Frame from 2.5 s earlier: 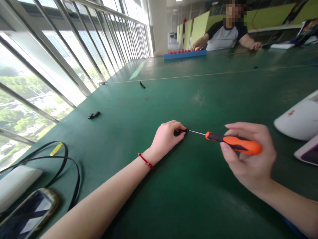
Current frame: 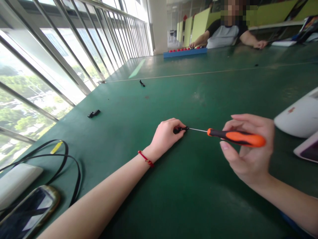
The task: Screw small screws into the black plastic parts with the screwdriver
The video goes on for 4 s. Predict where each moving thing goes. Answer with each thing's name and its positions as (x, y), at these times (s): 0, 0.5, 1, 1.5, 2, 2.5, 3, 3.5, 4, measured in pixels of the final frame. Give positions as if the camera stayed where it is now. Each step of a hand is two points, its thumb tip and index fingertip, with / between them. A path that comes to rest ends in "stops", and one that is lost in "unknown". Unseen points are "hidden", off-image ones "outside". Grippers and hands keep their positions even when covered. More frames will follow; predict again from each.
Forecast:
orange and black screwdriver: (227, 135) (225, 142) (226, 136) (225, 141) (226, 138) (226, 140) (225, 136) (225, 141) (225, 143)
right hand: (219, 141)/(230, 123) (217, 140)/(219, 130) (219, 142)/(229, 123) (218, 140)/(220, 131) (219, 141)/(230, 122) (219, 138)/(220, 129) (218, 142)/(228, 125) (217, 140)/(221, 130) (218, 142)/(225, 125)

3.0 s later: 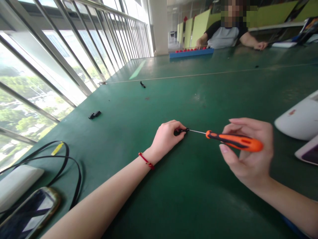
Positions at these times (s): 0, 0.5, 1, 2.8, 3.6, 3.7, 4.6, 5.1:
orange and black screwdriver: (226, 139) (225, 144) (226, 146) (233, 217) (205, 135) (205, 135) (208, 132) (206, 135)
small black plastic part: (181, 131) (181, 131) (181, 131) (182, 130) (182, 130) (182, 130) (184, 128) (194, 138)
left hand: (183, 133)/(186, 132) (183, 133)/(186, 132) (184, 133)/(186, 132) (184, 133)/(187, 132) (185, 131)/(186, 131) (186, 131)/(186, 131) (187, 130)/(187, 130) (198, 141)/(196, 139)
right hand: (219, 145)/(229, 128) (218, 143)/(222, 133) (218, 144)/(226, 128) (233, 207)/(228, 222) (202, 145)/(197, 141) (202, 146)/(197, 141) (202, 141)/(199, 137) (199, 142)/(199, 140)

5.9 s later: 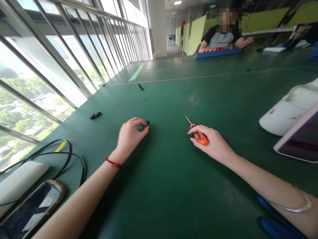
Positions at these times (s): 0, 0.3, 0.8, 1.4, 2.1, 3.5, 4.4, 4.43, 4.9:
orange and black screwdriver: (197, 131) (197, 132) (197, 132) (197, 132) (197, 132) (197, 132) (197, 131) (197, 131) (210, 127)
small black plastic part: (145, 124) (99, 121) (99, 127) (99, 127) (100, 127) (100, 127) (105, 126) (107, 124) (177, 123)
left hand: (147, 128)/(148, 128) (102, 124)/(98, 124) (93, 126)/(90, 126) (98, 128)/(95, 128) (99, 128)/(95, 128) (101, 128)/(98, 127) (106, 125)/(103, 126) (110, 123)/(107, 124) (180, 124)/(182, 123)
right hand: (192, 140)/(189, 137) (192, 141)/(189, 137) (191, 141)/(189, 137) (192, 141)/(189, 138) (192, 141)/(189, 138) (192, 141)/(189, 137) (189, 139)/(189, 134) (189, 138)/(188, 133) (204, 130)/(208, 124)

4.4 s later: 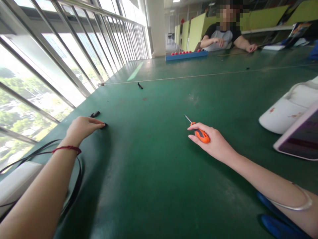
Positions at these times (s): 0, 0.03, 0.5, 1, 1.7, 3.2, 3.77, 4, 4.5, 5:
orange and black screwdriver: (198, 130) (198, 130) (211, 126) (212, 131) (214, 130) (213, 130) (213, 123) (211, 132) (211, 128) (211, 125)
small black plastic part: (104, 125) (106, 123) (177, 121) stops
left hand: (106, 124)/(102, 125) (109, 123)/(106, 123) (180, 123)/(182, 121) stops
right hand: (189, 138)/(189, 133) (190, 137)/(189, 132) (205, 128)/(208, 123) (207, 129)/(209, 131) (210, 127)/(211, 131) (207, 127)/(209, 131) (208, 130)/(219, 116) (206, 131)/(207, 127) (206, 130)/(211, 122) (206, 133)/(218, 114)

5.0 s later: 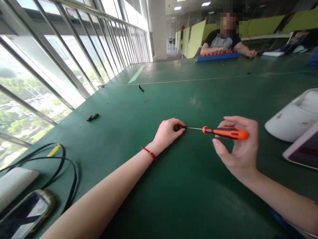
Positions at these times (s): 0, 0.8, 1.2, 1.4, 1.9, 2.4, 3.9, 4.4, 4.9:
orange and black screwdriver: (218, 131) (219, 132) (220, 134) (218, 140) (219, 135) (220, 135) (208, 112) (198, 107) (201, 108)
right hand: (212, 139)/(226, 120) (212, 138)/(223, 122) (213, 140)/(227, 120) (214, 137)/(214, 128) (214, 137)/(219, 124) (212, 140)/(223, 120) (203, 107)/(206, 109) (195, 93)/(198, 97) (197, 97)/(200, 97)

